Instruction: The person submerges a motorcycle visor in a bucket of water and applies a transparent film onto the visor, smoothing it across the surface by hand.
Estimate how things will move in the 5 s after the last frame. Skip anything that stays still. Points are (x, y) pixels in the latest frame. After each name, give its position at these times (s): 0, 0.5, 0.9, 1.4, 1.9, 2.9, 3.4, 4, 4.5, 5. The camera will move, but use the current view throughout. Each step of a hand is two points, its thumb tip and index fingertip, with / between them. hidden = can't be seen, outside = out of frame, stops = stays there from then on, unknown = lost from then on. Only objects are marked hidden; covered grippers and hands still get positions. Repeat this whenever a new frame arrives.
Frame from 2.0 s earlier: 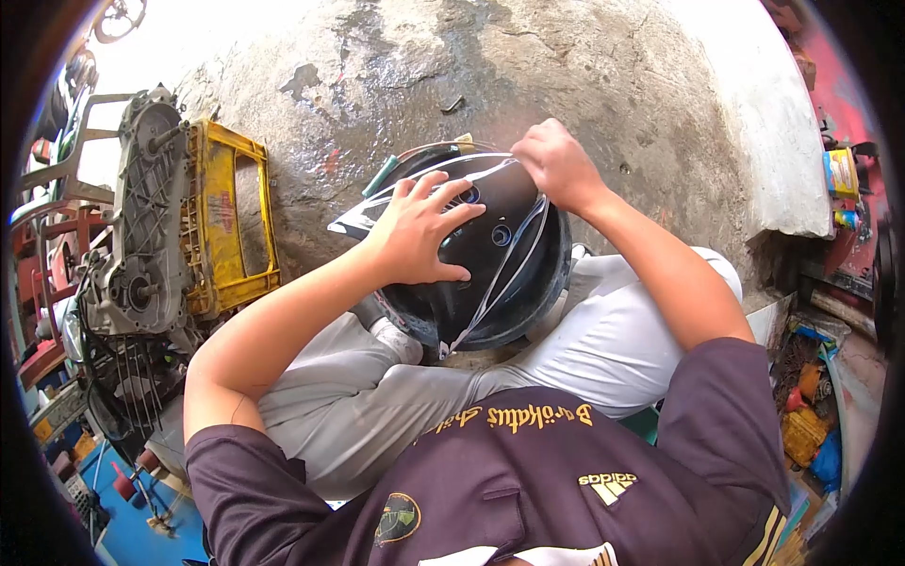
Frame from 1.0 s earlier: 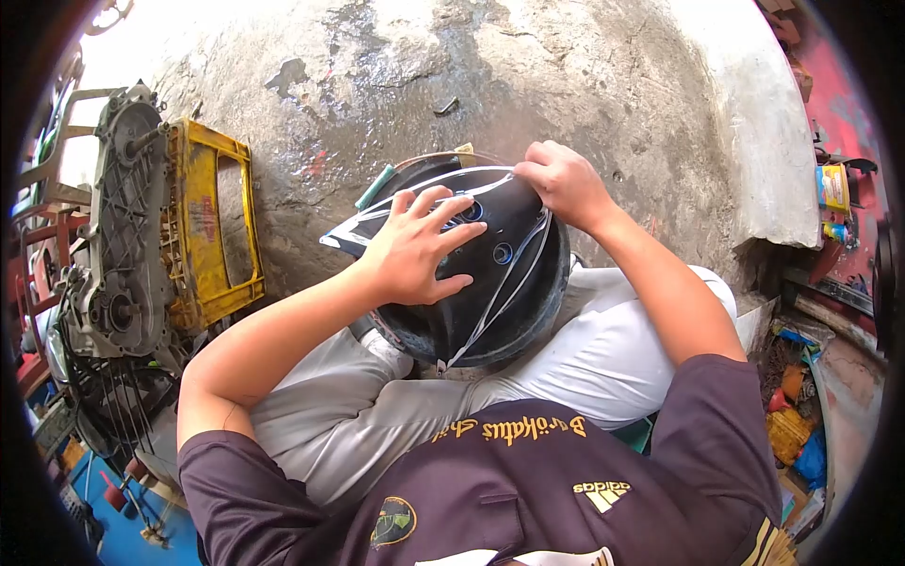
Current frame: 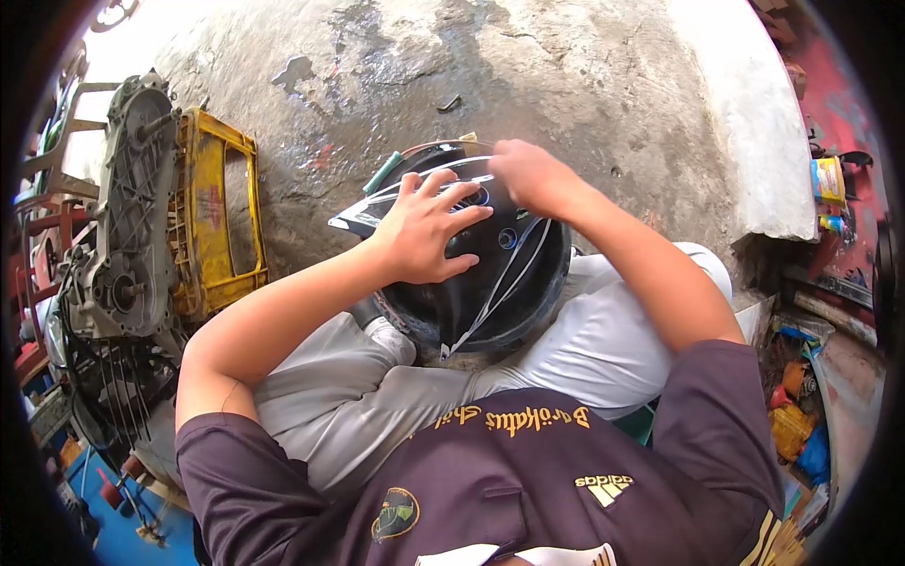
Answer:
right hand: (510, 180)/(501, 176) (505, 179)/(498, 176) (514, 174)/(509, 170) (506, 178)/(500, 178) (518, 176)/(512, 172) (523, 169)/(518, 167) (510, 175)/(502, 174) (508, 176)/(501, 175) (506, 180)/(499, 177) (528, 175)/(526, 172)

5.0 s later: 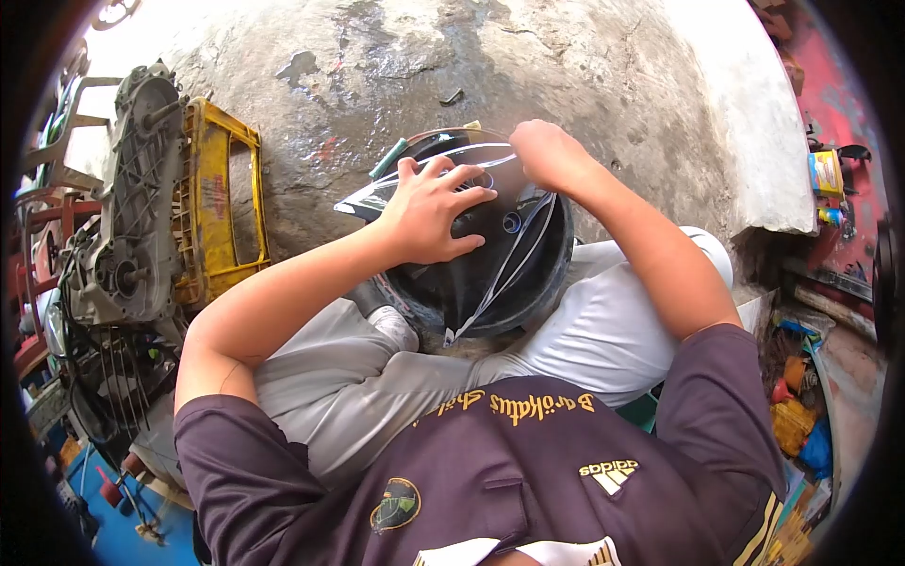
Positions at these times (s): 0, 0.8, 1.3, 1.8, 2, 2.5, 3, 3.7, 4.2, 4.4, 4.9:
right hand: (530, 161)/(528, 158) (492, 161)/(475, 150) (493, 153)/(486, 141) (503, 163)/(476, 137) (520, 160)/(492, 127) (495, 162)/(474, 136) (502, 162)/(477, 138) (493, 162)/(474, 145) (513, 154)/(494, 133) (491, 164)/(474, 145) (516, 159)/(497, 137)

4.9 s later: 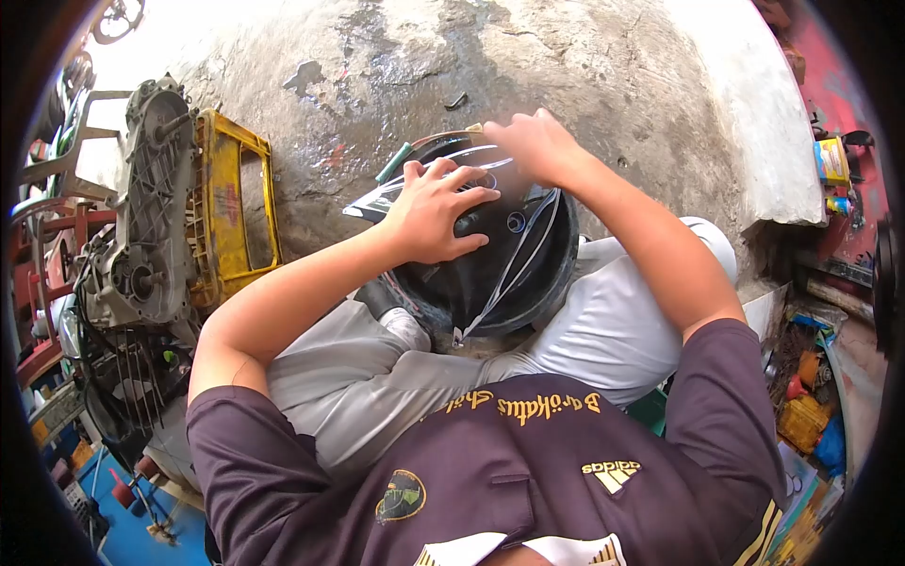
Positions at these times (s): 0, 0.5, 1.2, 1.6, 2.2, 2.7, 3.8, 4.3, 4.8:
right hand: (517, 159)/(498, 138) (495, 165)/(474, 144) (500, 164)/(480, 145) (502, 169)/(484, 143) (507, 160)/(490, 148) (503, 163)/(485, 150) (507, 153)/(491, 141) (516, 152)/(501, 139) (499, 154)/(488, 146)

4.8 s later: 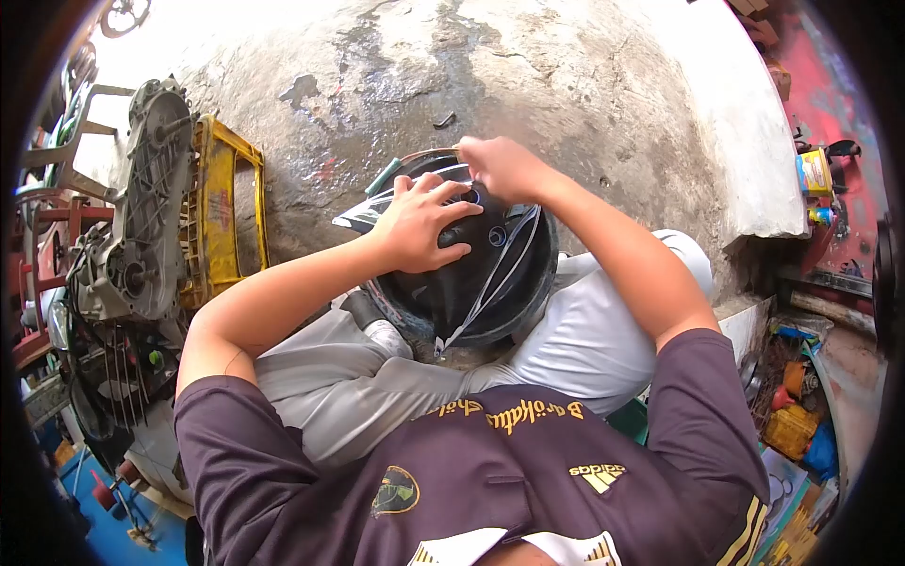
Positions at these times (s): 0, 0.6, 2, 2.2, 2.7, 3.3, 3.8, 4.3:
right hand: (483, 171)/(472, 162) (486, 171)/(472, 165) (498, 173)/(486, 162) (486, 171)/(475, 160) (511, 172)/(486, 152) (513, 163)/(492, 138) (500, 177)/(472, 151) (501, 171)/(474, 147)

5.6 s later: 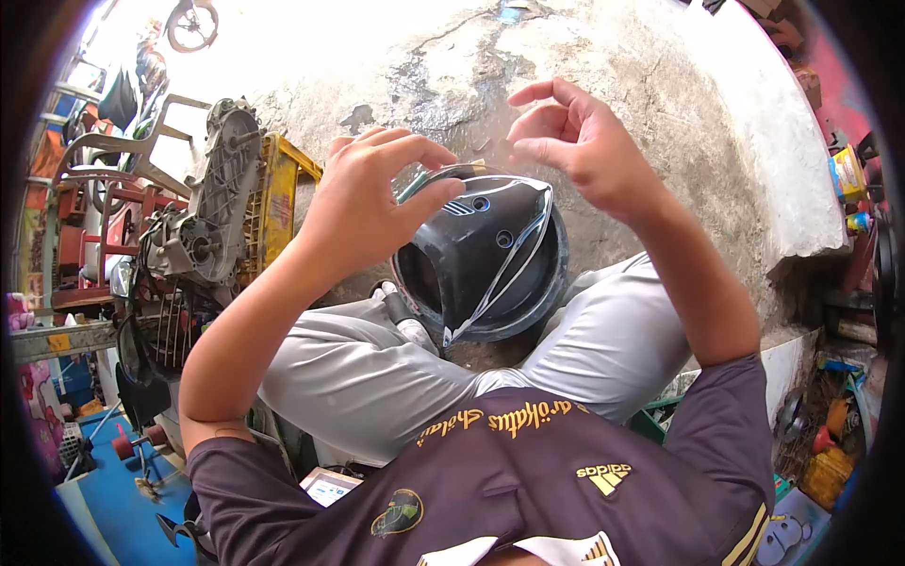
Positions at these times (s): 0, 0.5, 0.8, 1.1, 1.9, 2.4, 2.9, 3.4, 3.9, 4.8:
left hand: (452, 189)/(443, 163) (474, 199)/(470, 183) (469, 202)/(463, 192) (469, 199)/(462, 193) (456, 191)/(459, 199) (435, 209)/(428, 183) (459, 282)/(484, 240) (450, 276)/(473, 239) (452, 278)/(472, 239) (445, 286)/(475, 240)
right hand: (520, 146)/(510, 111) (507, 192)/(499, 163) (495, 197)/(490, 173) (485, 193)/(481, 172) (482, 203)/(470, 187) (507, 195)/(497, 182) (541, 235)/(541, 227) (536, 229)/(538, 207) (519, 248)/(517, 212) (543, 216)/(548, 208)

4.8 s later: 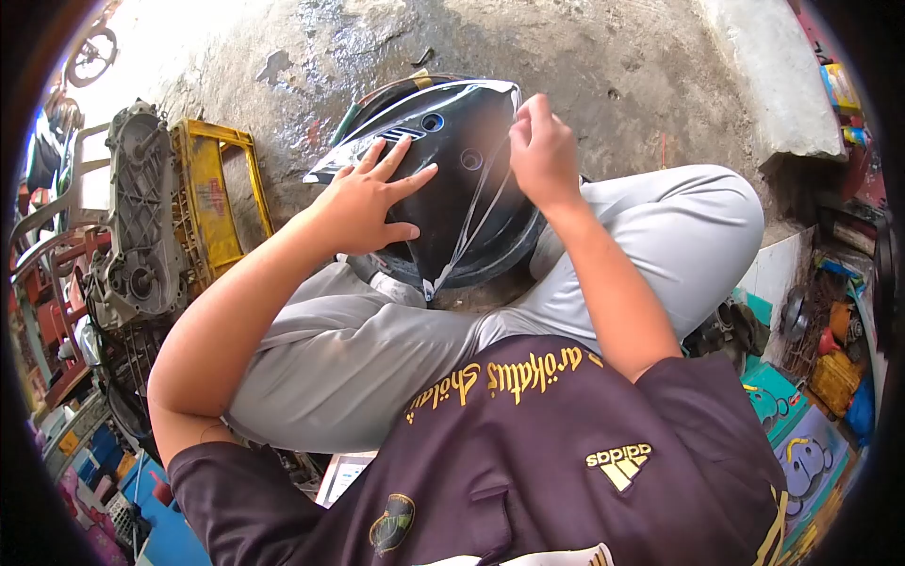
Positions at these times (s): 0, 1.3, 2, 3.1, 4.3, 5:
right hand: (517, 124)/(521, 114) (514, 151)/(513, 140) (467, 254)/(460, 251) (464, 260)/(449, 258) (519, 135)/(519, 123) (482, 200)/(473, 194)

